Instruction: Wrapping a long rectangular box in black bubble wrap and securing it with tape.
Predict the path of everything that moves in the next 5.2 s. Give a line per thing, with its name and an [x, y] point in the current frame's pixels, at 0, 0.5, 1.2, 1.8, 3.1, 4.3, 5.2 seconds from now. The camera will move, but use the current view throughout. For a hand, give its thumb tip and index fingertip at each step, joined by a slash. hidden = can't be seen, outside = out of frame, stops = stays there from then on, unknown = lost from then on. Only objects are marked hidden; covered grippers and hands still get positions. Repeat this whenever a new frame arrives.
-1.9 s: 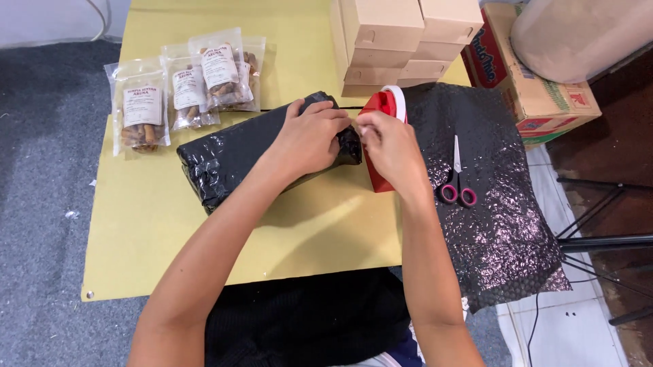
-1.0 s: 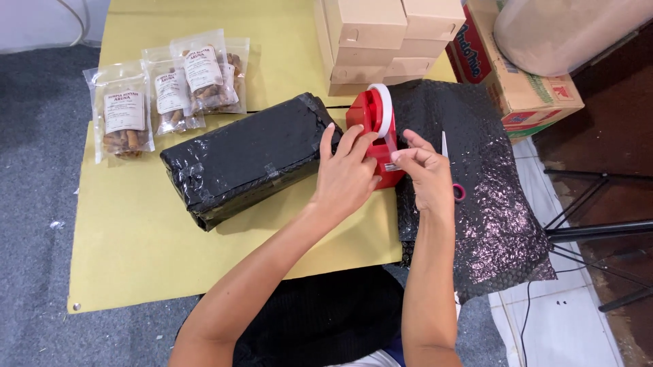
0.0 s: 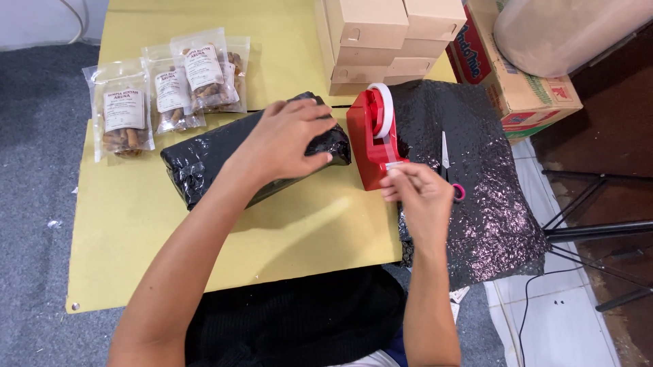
long box wrapped in black bubble wrap: [252, 155] [249, 153] [247, 155] [247, 155] [261, 156] [251, 167] [293, 153]
left hand: [328, 157]/[335, 123] [327, 161]/[333, 128] [325, 161]/[331, 129] [324, 160]/[329, 128] [277, 157]/[264, 106] [228, 214]/[213, 200] [264, 171]/[273, 164]
right hand: [392, 173]/[392, 166] [348, 133]/[352, 124] [344, 132]/[338, 129] [332, 139]/[344, 139] [338, 162]/[343, 145] [308, 168]/[316, 141] [325, 220]/[338, 141]

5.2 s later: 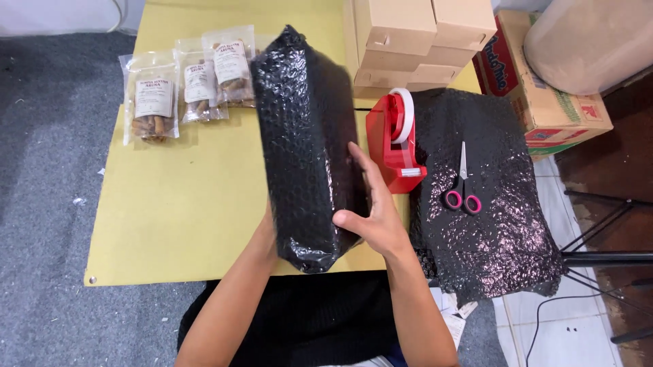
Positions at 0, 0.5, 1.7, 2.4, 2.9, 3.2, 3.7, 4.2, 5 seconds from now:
long box wrapped in black bubble wrap: [308, 151] [320, 154] [317, 158] [315, 152] [315, 151] [314, 151] [311, 134] [299, 22] [304, 21]
left hand: [278, 167]/[288, 161] [287, 138]/[293, 144] [270, 213]/[259, 177] [275, 232]/[270, 207] [278, 217]/[272, 185] [281, 208]/[275, 182] [277, 193]/[272, 167] [269, 68]/[260, 47] [285, 51]/[273, 37]
right hand: [334, 219]/[354, 143] [338, 172]/[358, 130] [372, 213]/[368, 205] [360, 229]/[356, 216] [356, 213]/[357, 192] [339, 213]/[343, 193] [338, 196]/[342, 178] [324, 68]/[337, 60] [328, 68]/[338, 47]

